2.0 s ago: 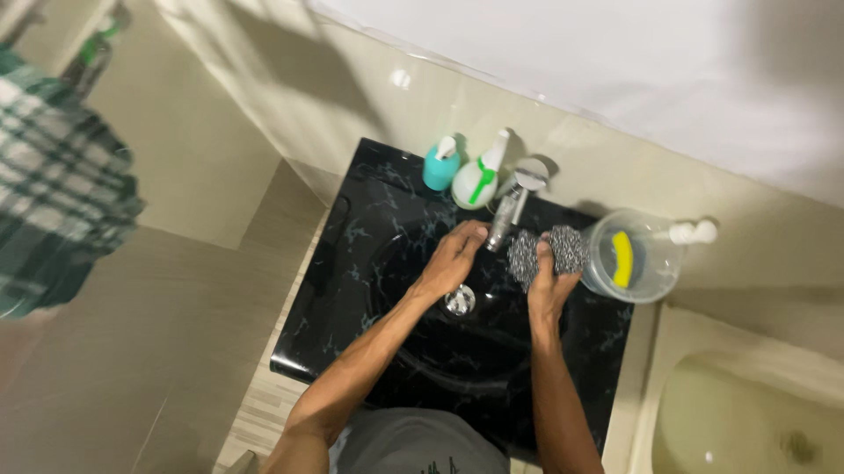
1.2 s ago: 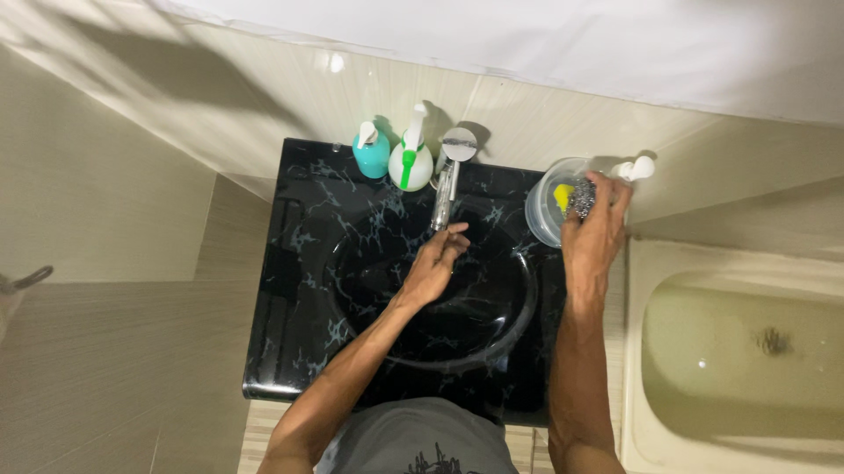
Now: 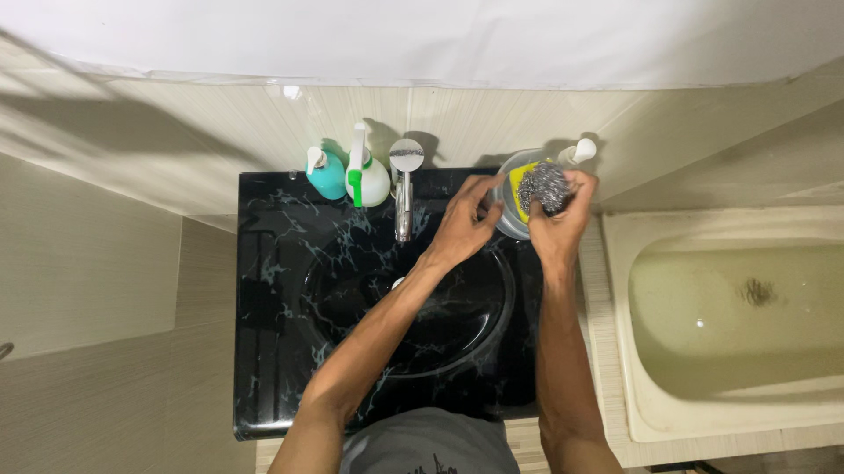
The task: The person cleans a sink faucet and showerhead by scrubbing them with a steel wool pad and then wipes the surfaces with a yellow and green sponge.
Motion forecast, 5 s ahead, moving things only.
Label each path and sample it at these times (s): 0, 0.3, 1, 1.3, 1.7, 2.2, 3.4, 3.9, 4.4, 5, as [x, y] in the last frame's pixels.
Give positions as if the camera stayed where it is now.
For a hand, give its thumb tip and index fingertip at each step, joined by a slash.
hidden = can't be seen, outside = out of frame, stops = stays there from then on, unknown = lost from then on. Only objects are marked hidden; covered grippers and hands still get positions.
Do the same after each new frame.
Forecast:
yellow and green sponge: [520, 187] [513, 184] [491, 189] [466, 219] [432, 245] [420, 243] [458, 207] [442, 192] [457, 169] [443, 176]
left hand: [501, 206]/[503, 175] [515, 193]/[511, 185] [486, 200]/[487, 178] [476, 224]/[469, 210] [422, 248]/[424, 240] [393, 228]/[404, 225] [407, 224]/[415, 222] [407, 224]/[414, 220] [401, 217]/[415, 212] [406, 213]/[415, 218]
right hand: [533, 197]/[565, 172] [547, 195]/[590, 173] [531, 207]/[545, 164] [469, 235]/[459, 189] [420, 247]/[414, 233] [425, 219]/[424, 252] [457, 208]/[458, 195] [440, 204]/[445, 170] [437, 198]/[439, 162] [435, 202]/[434, 172]

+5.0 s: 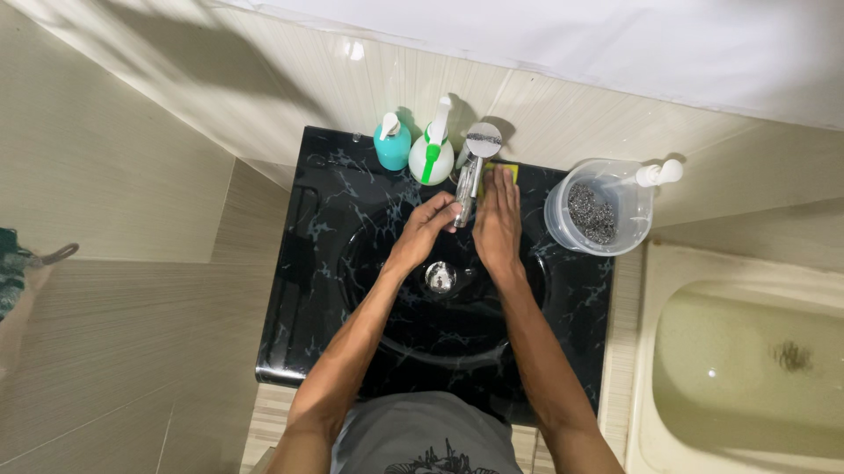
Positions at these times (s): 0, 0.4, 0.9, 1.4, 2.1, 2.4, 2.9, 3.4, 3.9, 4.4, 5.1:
yellow and green sponge: [500, 178] [503, 183] [511, 205] [449, 214] [360, 286] hidden hidden hidden hidden hidden hidden
left hand: [459, 205]/[465, 213] [460, 208]/[464, 212] [441, 205]/[450, 208] [409, 215]/[412, 204] [381, 240]/[377, 226] [408, 229]/[410, 220] [456, 247]/[469, 218] [403, 292]/[401, 269] [412, 273]/[405, 260] [454, 249]/[455, 234] [417, 305]/[403, 282]
right hand: [486, 202]/[493, 172] [482, 204]/[500, 175] [491, 230]/[507, 195] [437, 228]/[452, 202] [365, 293]/[355, 277] [399, 251]/[397, 233] [455, 237]/[454, 222] [400, 294]/[397, 279] [395, 291]/[392, 280] [434, 254]/[447, 233] [412, 306]/[410, 297]

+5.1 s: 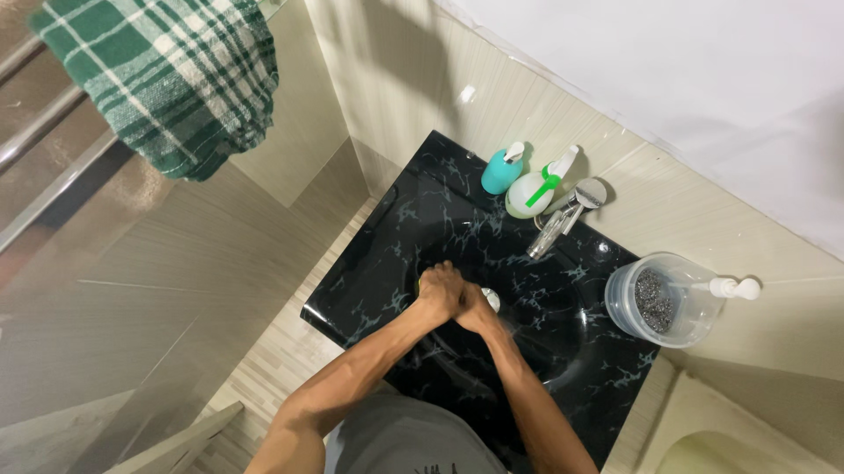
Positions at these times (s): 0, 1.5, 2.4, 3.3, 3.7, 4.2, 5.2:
yellow and green sponge: hidden [504, 275] hidden [523, 247] [457, 239] [488, 253] [550, 281]
left hand: [455, 303]/[450, 278] [499, 279]/[506, 263] [452, 288]/[456, 268] [512, 251]/[518, 232] [447, 237]/[456, 229] [448, 327]/[448, 307] [540, 282]/[545, 272]
right hand: [447, 303]/[448, 295] [509, 277]/[506, 269] [458, 293]/[459, 279] [513, 251]/[522, 230] [454, 246]/[458, 230] [451, 332]/[454, 321] [555, 286]/[556, 269]

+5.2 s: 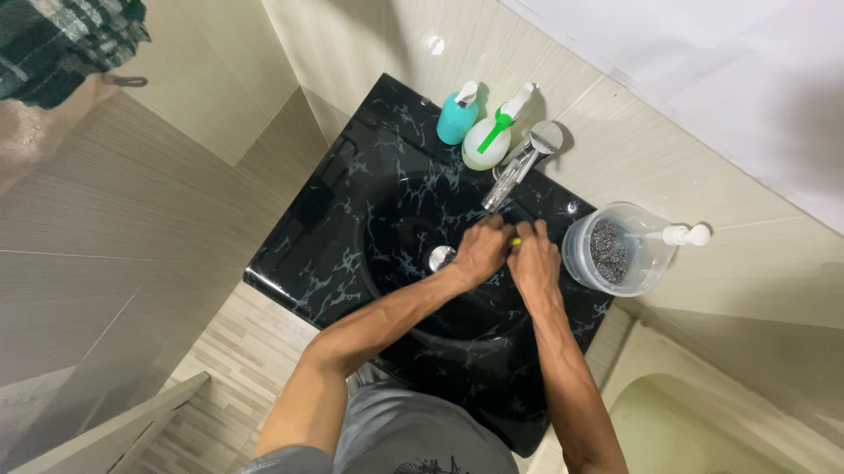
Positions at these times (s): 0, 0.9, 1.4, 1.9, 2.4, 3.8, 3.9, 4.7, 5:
yellow and green sponge: [514, 242] [516, 264] [472, 195] [459, 241] [476, 291] [433, 291] [426, 287] [472, 242] [476, 250]
left hand: [504, 244]/[509, 234] [509, 300]/[519, 264] [454, 211]/[461, 194] [449, 251]/[449, 237] [472, 288]/[472, 280] [434, 283]/[428, 270] [429, 279]/[422, 263] [465, 244]/[464, 231] [426, 246]/[426, 245]
right hand: [518, 247]/[519, 229] [523, 279]/[523, 259] [479, 212]/[481, 193] [467, 251]/[468, 240] [481, 293]/[489, 291] [432, 300]/[432, 289] [425, 297]/[424, 284] [474, 262]/[469, 244] [432, 263]/[432, 259]

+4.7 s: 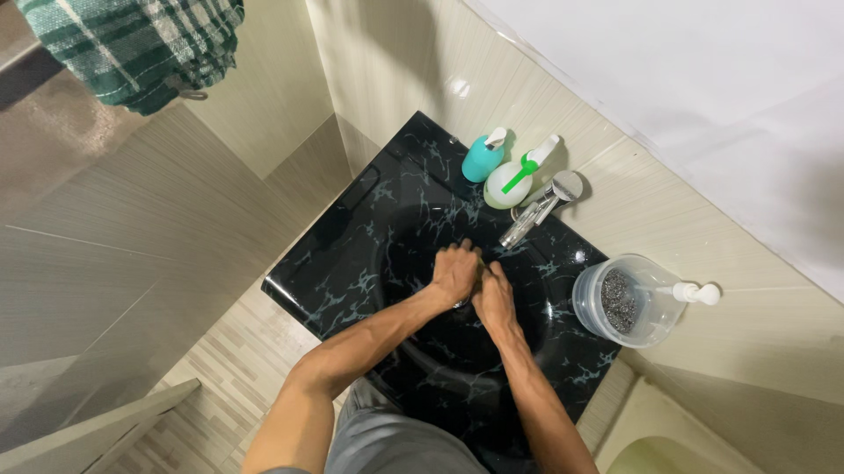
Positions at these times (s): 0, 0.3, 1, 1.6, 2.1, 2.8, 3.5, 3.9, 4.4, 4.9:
yellow and green sponge: [480, 269] [483, 277] [488, 292] [480, 309] [474, 322] [469, 244] [456, 328] [488, 314] [474, 239] hidden
left hand: [473, 270]/[472, 258] [435, 268]/[434, 267] [476, 293]/[482, 283] [426, 272]/[425, 267] [470, 331]/[466, 317] [456, 250]/[464, 239] [437, 327]/[439, 315] [482, 319]/[477, 315] [464, 243]/[468, 236] [479, 327]/[477, 316]
right hand: [480, 288]/[477, 270] [440, 285]/[439, 281] [498, 307]/[495, 297] [432, 284]/[432, 283] [485, 327]/[484, 315] [477, 264]/[472, 247] [461, 338]/[461, 327] [498, 319]/[497, 310] [483, 253]/[478, 238] [494, 332]/[497, 327]

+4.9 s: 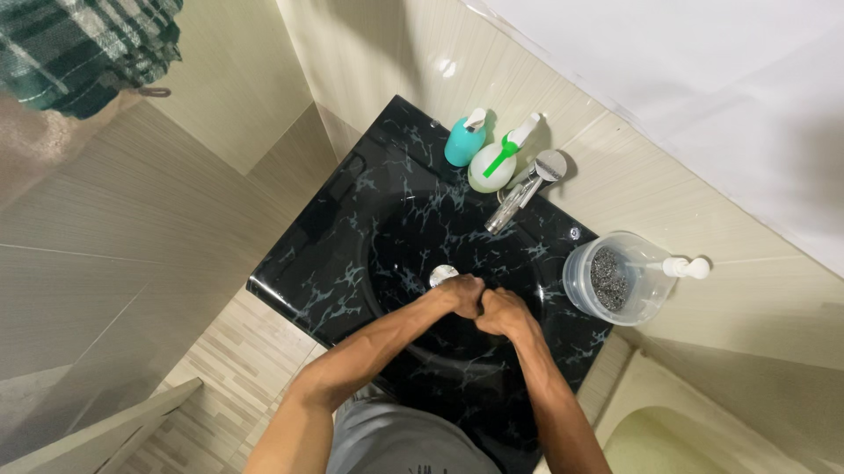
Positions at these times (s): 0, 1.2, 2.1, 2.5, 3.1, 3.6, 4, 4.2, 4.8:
yellow and green sponge: hidden [486, 265] [508, 271] [494, 253] [465, 286] [443, 309] [460, 273] [472, 248] [464, 309]
left hand: [473, 314]/[470, 303] [482, 274]/[483, 265] [503, 289]/[508, 268] [487, 265]/[487, 249] [472, 287]/[468, 280] [433, 303]/[428, 290] [473, 287]/[467, 280] [465, 248]/[464, 236] [455, 305]/[456, 293]
right hand: [488, 318]/[491, 313] [492, 283]/[491, 271] [509, 292]/[512, 276] [502, 271]/[496, 249] [483, 294]/[479, 276] [445, 316]/[434, 304] [482, 298]/[482, 286] [484, 262]/[477, 241] [470, 315]/[469, 305]

